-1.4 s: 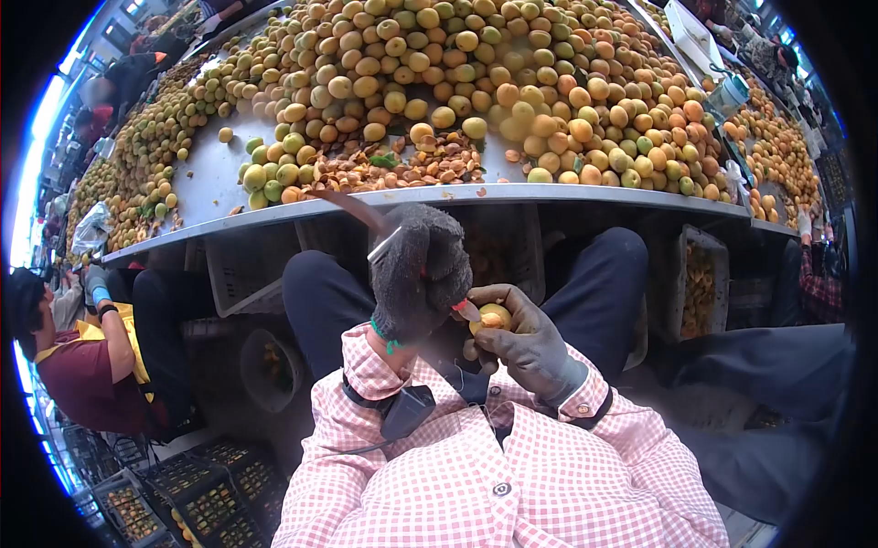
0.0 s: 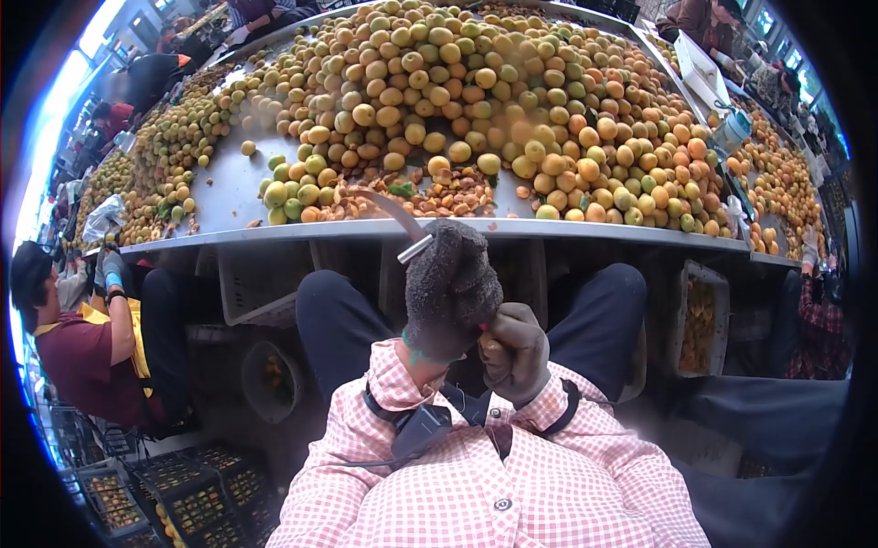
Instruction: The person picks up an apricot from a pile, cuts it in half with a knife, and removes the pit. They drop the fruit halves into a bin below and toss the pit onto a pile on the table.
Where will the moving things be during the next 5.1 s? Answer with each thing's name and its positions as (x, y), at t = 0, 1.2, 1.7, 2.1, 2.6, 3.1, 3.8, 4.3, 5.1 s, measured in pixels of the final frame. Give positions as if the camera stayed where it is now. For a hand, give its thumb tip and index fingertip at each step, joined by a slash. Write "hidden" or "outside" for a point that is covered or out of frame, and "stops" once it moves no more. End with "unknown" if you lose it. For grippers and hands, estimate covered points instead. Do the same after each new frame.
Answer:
curved knife with red handle: (428, 253) (358, 274) (407, 277) (412, 274) (460, 296) (491, 349) (484, 354) (478, 351) (481, 321)
yellow-orange apricot: (439, 166) (439, 166) (452, 177) (466, 189) (529, 274) (536, 327) (540, 332) (532, 331) (518, 304)
left hand: (463, 240)/(482, 255) (353, 245)/(363, 255) (425, 267)/(434, 274) (437, 263)/(440, 266) (487, 316)/(486, 305) (501, 366)/(500, 333) (492, 376)/(497, 344) (488, 366)/(482, 342) (485, 336)/(480, 308)
right hand: (479, 347)/(487, 315) (448, 274)/(448, 278) (440, 164)/(443, 154) (468, 183)/(459, 168) (527, 282)/(516, 246) (508, 336)/(514, 318) (508, 363)/(525, 321) (501, 358)/(515, 317) (485, 328)/(494, 281)

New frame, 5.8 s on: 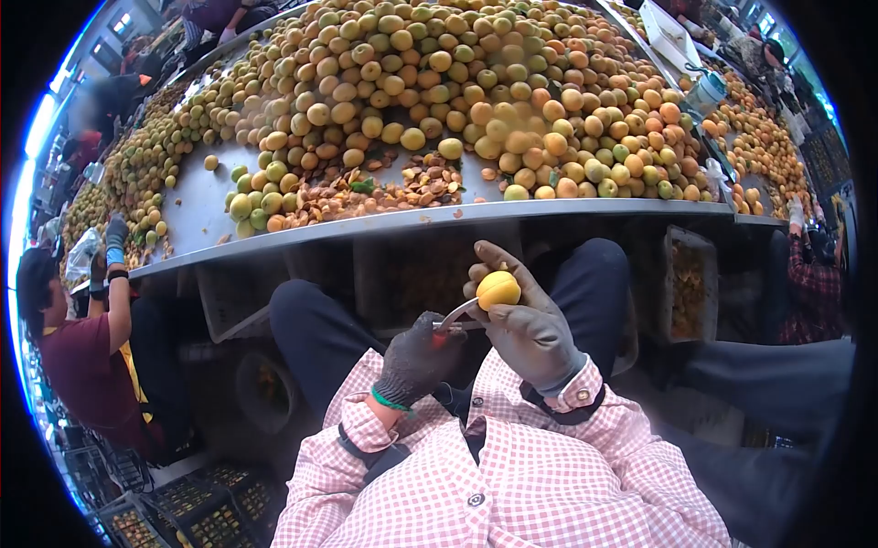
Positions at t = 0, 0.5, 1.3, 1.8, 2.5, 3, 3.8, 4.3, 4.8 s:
curved knife with red handle: (443, 326) (438, 321) (456, 341) (457, 314) (461, 310) (424, 308) (468, 307) (448, 298) (386, 252)
yellow-orange apricot: (498, 290) (507, 310) (510, 322) (500, 298) (497, 271) (500, 265) (477, 330) (481, 298) (482, 267)
left hand: (459, 337)/(445, 323) (460, 337)/(446, 322) (450, 350)/(454, 326) (454, 320)/(454, 305) (473, 329)/(459, 303) (448, 327)/(433, 311) (493, 360)/(479, 274) (488, 308)/(480, 271) (419, 299)/(428, 256)
right hand: (498, 307)/(488, 254) (484, 337)/(487, 282) (487, 352)/(496, 305) (472, 310)/(482, 275) (523, 265)/(486, 244) (525, 250)/(488, 242) (472, 323)/(462, 303) (500, 279)/(472, 287) (495, 237)/(468, 251)

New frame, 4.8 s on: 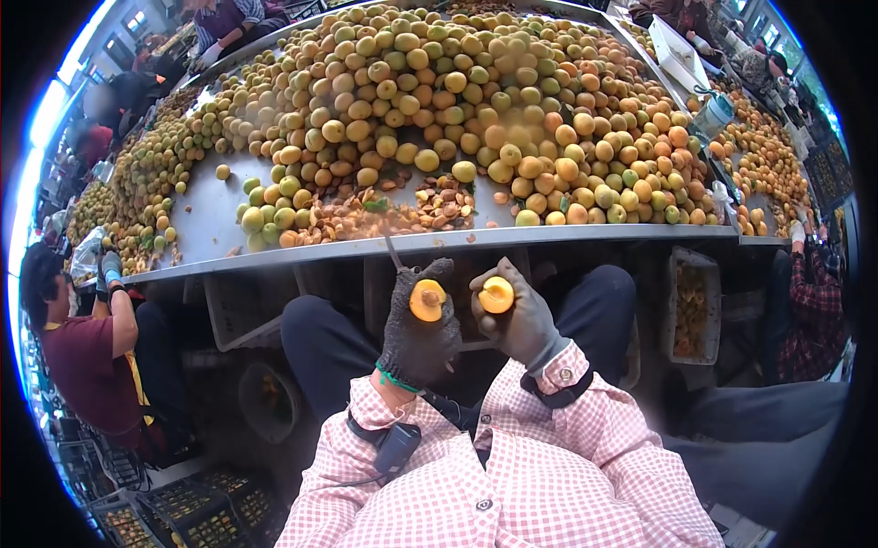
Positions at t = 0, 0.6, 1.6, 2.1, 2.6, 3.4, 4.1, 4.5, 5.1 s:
curved knife with red handle: (403, 278) (410, 290) (400, 298) (396, 309) (381, 340) (392, 333) (377, 355) (377, 358) (400, 322)
yellow-orange apricot: (495, 295) (490, 328) (466, 380) (479, 381) (482, 383) (481, 388) (486, 384) stops
left hand: (434, 324)/(444, 283) (439, 296)/(436, 288) (433, 322)/(459, 300) (414, 309)/(440, 281) (402, 342)/(422, 320) (430, 331)/(451, 325) (411, 355)/(438, 337) (412, 358)/(440, 342) (444, 308)/(467, 313)
right hand: (508, 265)/(481, 277) (482, 317)/(474, 312) (456, 385)/(436, 376) (461, 395)/(458, 373) (465, 398)/(456, 375) (466, 396)/(460, 374) (465, 397)/(466, 365) (468, 401)/(467, 369) (468, 403)/(472, 369)

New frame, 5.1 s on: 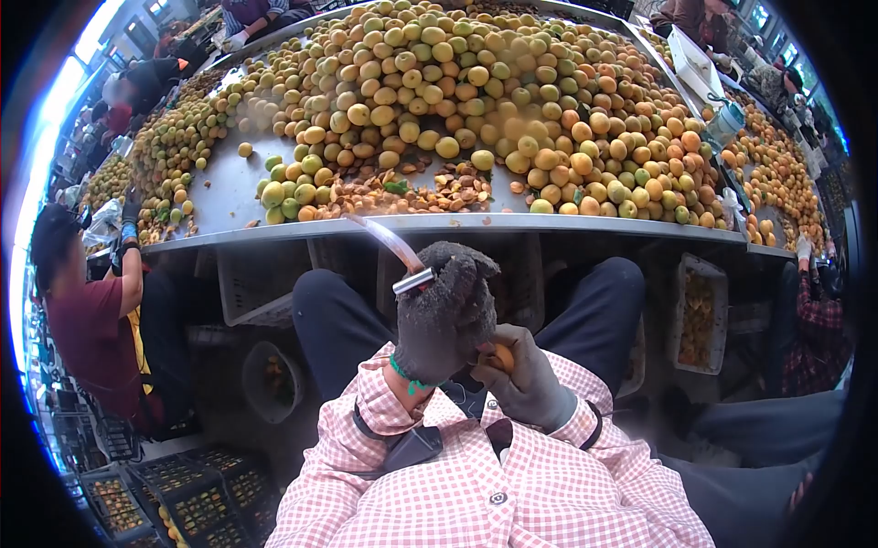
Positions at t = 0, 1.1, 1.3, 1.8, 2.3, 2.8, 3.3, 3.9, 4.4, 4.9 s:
curved knife with red handle: (418, 274) (374, 256) (371, 263) (367, 260) (358, 252) (379, 248) (471, 258) (481, 278) (467, 295) (477, 284)
yellow-orange apricot: (499, 358) (493, 287) (489, 287) (503, 300) hidden hidden hidden hidden hidden hidden
yellow-green apricot: (447, 147) (447, 147) (447, 147) (447, 147) (447, 147) (431, 142) (495, 239) (506, 282) (490, 297) (507, 291)
left hand: (461, 262)/(483, 270) (383, 232)/(391, 240) (383, 242)/(391, 251) (383, 245)/(388, 246) (372, 238)/(383, 242) (407, 241)/(415, 241) (473, 291)/(474, 275) (475, 302)/(471, 278) (471, 316)/(467, 292) (499, 327)/(483, 290)
right hand: (477, 370)/(483, 336) (501, 251)/(482, 266) (491, 255)/(485, 273) (503, 280)/(498, 283) (423, 193)/(415, 193) (419, 153)/(427, 132) (489, 243)/(483, 228) (492, 293)/(492, 264) (470, 302)/(480, 271) (485, 287)/(488, 277)

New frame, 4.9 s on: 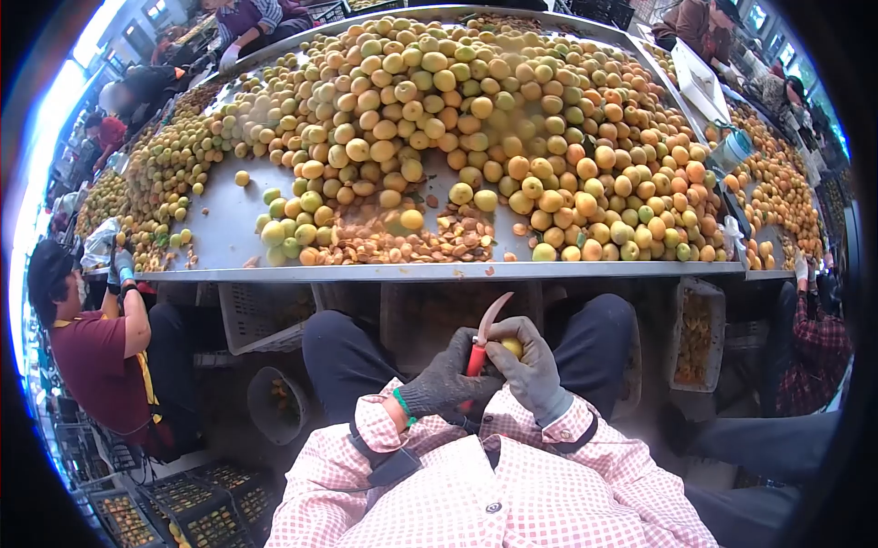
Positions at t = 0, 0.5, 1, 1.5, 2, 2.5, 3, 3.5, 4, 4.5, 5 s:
curved knife with red handle: (480, 342) (488, 360) (482, 334) (487, 352) (489, 369) (497, 346) (491, 351) (496, 351) (487, 346) (497, 369) (492, 370)
yellow-green apricot: (509, 349) (515, 363) (511, 341) (548, 339) (542, 349) (536, 326) (536, 345) (540, 337) (553, 351) (553, 352) (546, 354)
left hand: (500, 385)/(486, 346) (495, 377)/(491, 349) (485, 356)/(479, 333) (491, 369)/(487, 339) (482, 386)/(492, 353) (492, 360)/(490, 339) (485, 363)/(492, 336) (501, 362)/(502, 335) (501, 369)/(497, 346) (492, 382)/(500, 358) (477, 382)/(493, 359)
right hand: (489, 348)/(491, 338) (490, 369)/(503, 352) (504, 345)/(501, 325) (526, 367)/(542, 315) (513, 372)/(533, 324) (512, 336)/(517, 305) (504, 376)/(518, 327) (534, 347)/(529, 315) (533, 371)/(543, 328) (533, 372)/(548, 329) (524, 370)/(542, 335)

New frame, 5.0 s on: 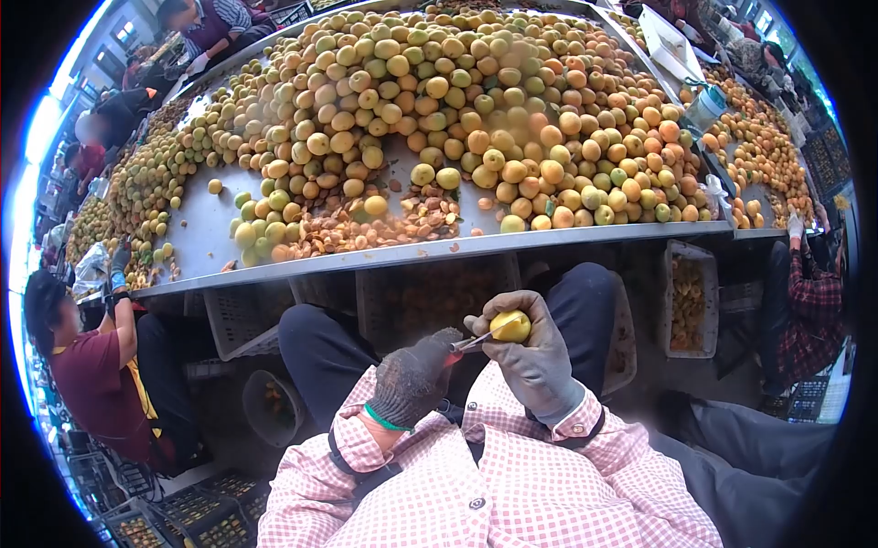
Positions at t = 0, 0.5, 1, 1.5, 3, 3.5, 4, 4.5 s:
curved knife with red handle: (460, 348) (468, 320) (471, 323) (442, 329) (443, 322) (467, 323) (474, 340) (429, 292)
yellow-green apricot: (510, 326) (510, 300) (515, 287) (516, 269) (475, 332) (482, 336) (490, 341) (476, 321)
left hand: (446, 361)/(458, 336) (464, 336)/(464, 318) (466, 339)/(466, 314) (452, 345)/(444, 329) (475, 347)/(470, 310) (492, 338)/(490, 296) (511, 364)/(499, 301) (445, 300)/(476, 294)
right hand: (486, 344)/(503, 305) (483, 319)/(489, 274) (520, 301)/(489, 268) (531, 266)/(498, 249) (492, 298)/(475, 310) (505, 318)/(486, 328) (472, 330)/(483, 304) (503, 286)/(486, 302)

